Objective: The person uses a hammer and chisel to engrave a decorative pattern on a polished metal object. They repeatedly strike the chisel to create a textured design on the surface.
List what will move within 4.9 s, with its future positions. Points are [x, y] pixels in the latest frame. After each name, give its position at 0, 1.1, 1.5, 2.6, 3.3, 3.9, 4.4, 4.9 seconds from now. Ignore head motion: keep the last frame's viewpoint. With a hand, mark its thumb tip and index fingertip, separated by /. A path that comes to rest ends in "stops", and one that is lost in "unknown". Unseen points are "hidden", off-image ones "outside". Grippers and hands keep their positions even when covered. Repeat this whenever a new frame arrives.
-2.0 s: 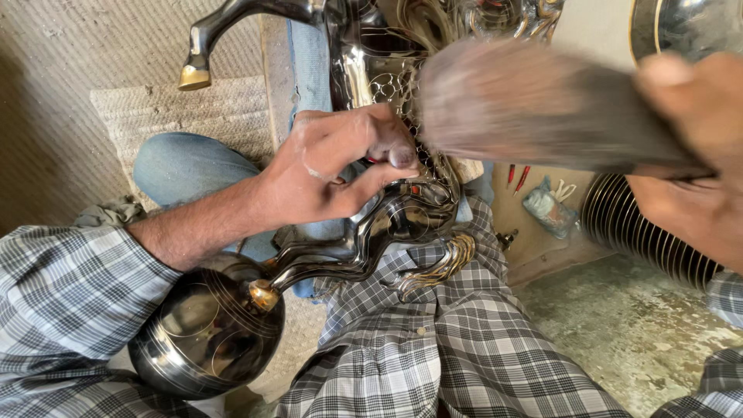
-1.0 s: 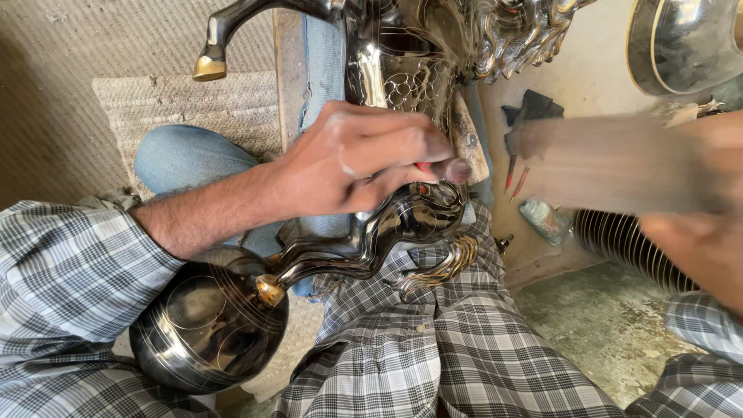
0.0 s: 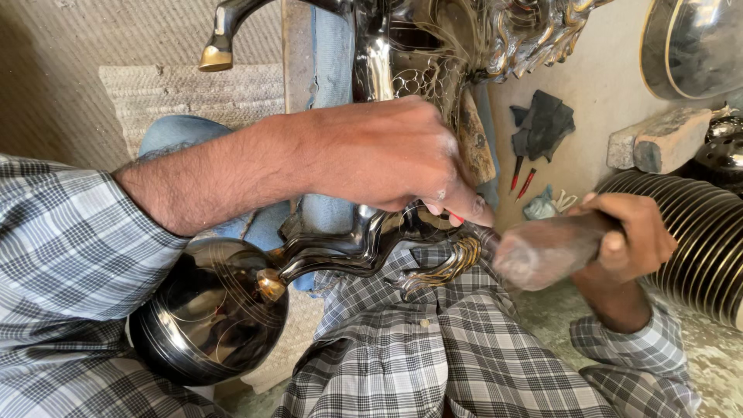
small chisel with red band: [467, 226] [484, 189] [483, 179] [413, 127] [417, 142] [411, 174] [400, 153] [385, 147]
dark wooden mallet stick: [557, 247] [604, 222] [636, 209] [587, 132] [534, 159] [590, 220] [590, 165] [577, 126]
left hand: [428, 180]/[503, 215] [424, 168]/[458, 163] [418, 155]/[505, 159] [434, 146]/[432, 127] [408, 145]/[465, 115] [386, 189]/[450, 167] [370, 158]/[428, 125] [335, 153]/[396, 112]
right hand: [559, 206]/[612, 227] [576, 186]/[620, 196] [589, 185]/[622, 181] [606, 183]/[650, 92] [468, 201]/[488, 186] [498, 194]/[537, 183] [514, 159]/[582, 139] [508, 136]/[612, 85]

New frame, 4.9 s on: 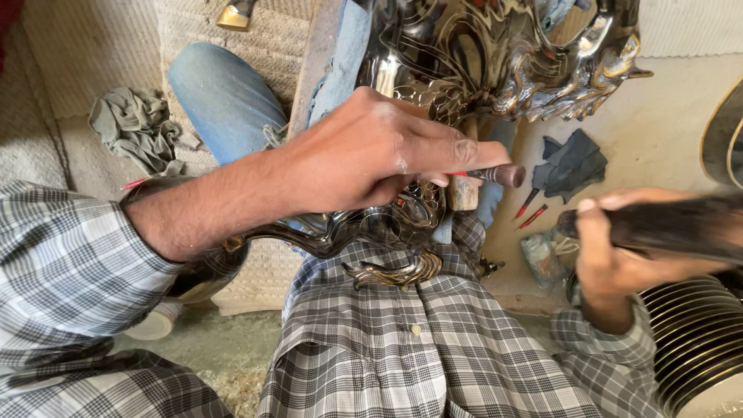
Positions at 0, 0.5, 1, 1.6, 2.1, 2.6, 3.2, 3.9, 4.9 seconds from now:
small chisel with red band: [474, 174] [456, 149] [396, 142] [376, 132] [392, 138] [411, 118] [424, 109] [466, 172] [405, 102]
dark wooden mallet stick: [673, 229] [566, 130] [518, 97] [492, 61] [512, 67] [723, 9] [601, 57] [739, 252] [550, 20]
left hand: [416, 156]/[508, 147] [392, 164]/[462, 121] [403, 141]/[403, 122] [393, 141]/[350, 111] [404, 152]/[385, 112] [414, 141]/[405, 85] [419, 121]/[437, 84] [440, 170]/[507, 165] [395, 122]/[397, 75]
right hand: [590, 205]/[737, 206] [590, 182]/[653, 135] [626, 123]/[607, 77] [608, 88]/[551, 32] [667, 90]/[578, 51] [675, 93]/[633, 33] [631, 139]/[672, 51] [648, 176]/[688, 188] [626, 81]/outside

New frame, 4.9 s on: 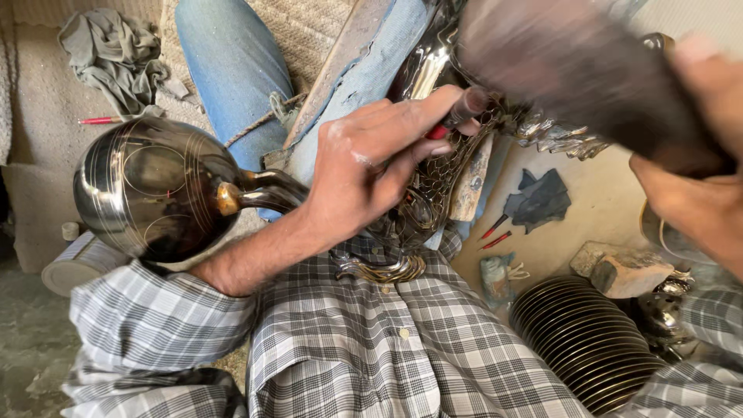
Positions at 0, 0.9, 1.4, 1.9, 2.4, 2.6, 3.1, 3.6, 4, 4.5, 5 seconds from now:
small chisel with red band: [448, 123] [414, 127] [399, 118] [421, 124] [428, 125] [490, 147] [492, 207] [493, 214] [515, 182] [495, 234] [481, 250]
dark wooden mallet stick: [598, 81] [551, 60] [543, 48] [550, 68] [618, 147] [641, 175] [643, 312] [649, 363] [615, 268] [608, 386] [552, 367]
left hand: [428, 139]/[451, 96] [431, 148]/[414, 118] [425, 141]/[392, 100] [431, 145]/[423, 100] [432, 140]/[446, 92] [461, 150]/[514, 127] [442, 165]/[536, 204] [455, 175]/[539, 214] [490, 195]/[553, 180] [465, 208]/[540, 242] [454, 219]/[524, 270]
right hand: [644, 151]/[653, 71] [630, 119]/[608, 42] [637, 136]/[636, 50] [633, 148]/[653, 58] unknown

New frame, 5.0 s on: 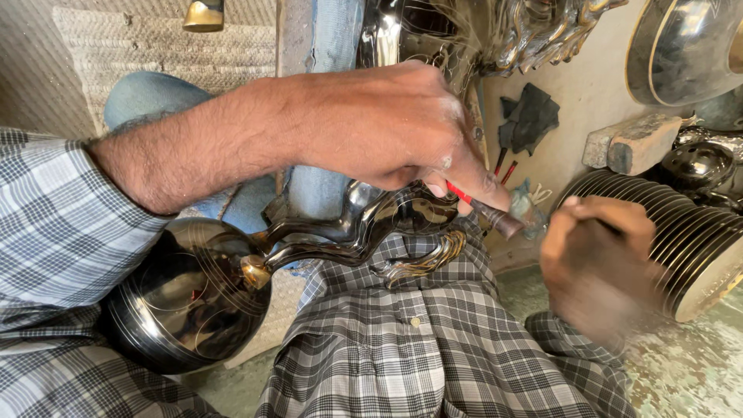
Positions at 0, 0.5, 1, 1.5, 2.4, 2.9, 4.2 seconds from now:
small chisel with red band: [474, 203] [483, 186] [472, 188] [476, 193] [387, 79] [389, 119] [328, 154]
dark wooden mallet stick: [604, 279] [664, 268] [646, 258] [589, 249] [549, 145] [648, 65] [409, 53]
left hand: [435, 185]/[522, 204] [436, 165]/[521, 172] [420, 158]/[516, 170] [409, 168]/[508, 179] [389, 108]/[392, 33] [380, 140]/[405, 77] [339, 157]/[313, 140]
right hand: [563, 201]/[598, 217] [579, 191]/[609, 198] [589, 211]/[638, 200] [589, 206]/[624, 203] [469, 169]/[499, 148] [571, 114]/[600, 92] [534, 28]/[459, 23]

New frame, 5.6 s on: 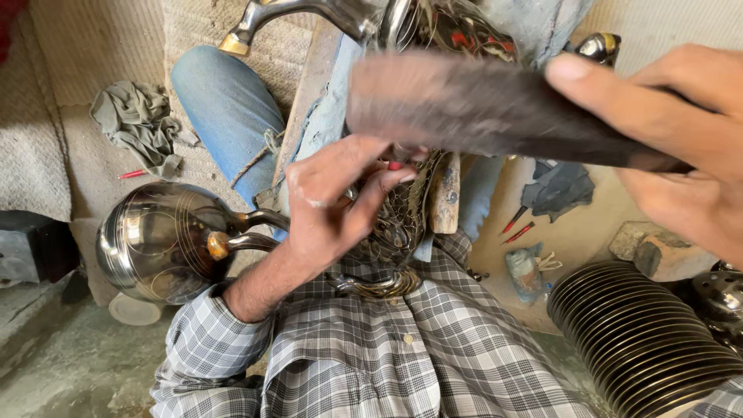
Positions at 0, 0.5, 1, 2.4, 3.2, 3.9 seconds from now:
small chisel with red band: [397, 160] [444, 162] [459, 201] [464, 179] [393, 159] [355, 163]
dark wooden mallet stick: [517, 113] [577, 128] [667, 254] [608, 185] [502, 121] [445, 64]
left hand: [407, 166]/[404, 136] [408, 153]/[463, 137] [407, 177]/[485, 184] [404, 176]/[496, 153] [398, 163]/[405, 130] [377, 170]/[334, 146]
right hand: [615, 153]/[577, 79] [593, 183]/[651, 125] [599, 222]/[645, 207] [579, 210]/[634, 190] [589, 162]/[590, 138] [587, 126]/[556, 78]

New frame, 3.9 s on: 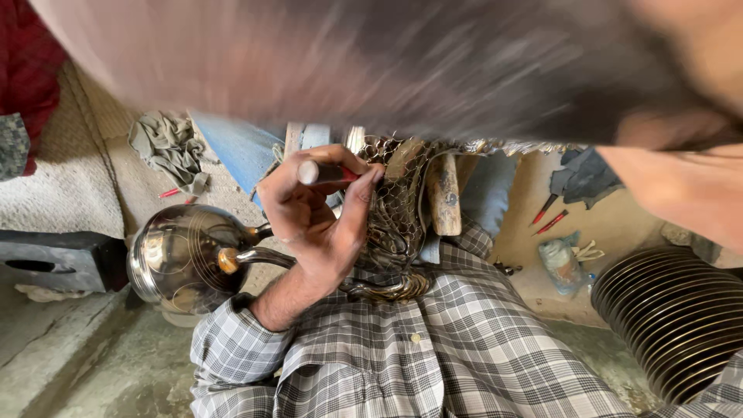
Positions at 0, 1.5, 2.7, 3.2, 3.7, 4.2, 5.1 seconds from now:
small chisel with red band: [334, 173] [458, 177] [446, 166] [372, 116] [389, 149] [416, 187] [410, 197]
dark wooden mallet stick: [406, 67] [563, 170] [557, 154] [636, 244] [610, 235] [620, 288] [594, 220]
left hand: [362, 177]/[308, 160] [406, 179]/[481, 157] [408, 172]/[468, 136] [377, 135]/[397, 100] [390, 172]/[409, 118] [392, 191]/[445, 172] [387, 191]/[424, 180]
right hand: [576, 111]/[518, 68] [574, 204]/[626, 166] [582, 186]/[636, 125] [539, 202]/[604, 200] [507, 238]/[567, 213] [533, 267]/[622, 260] [575, 270]/[656, 254]

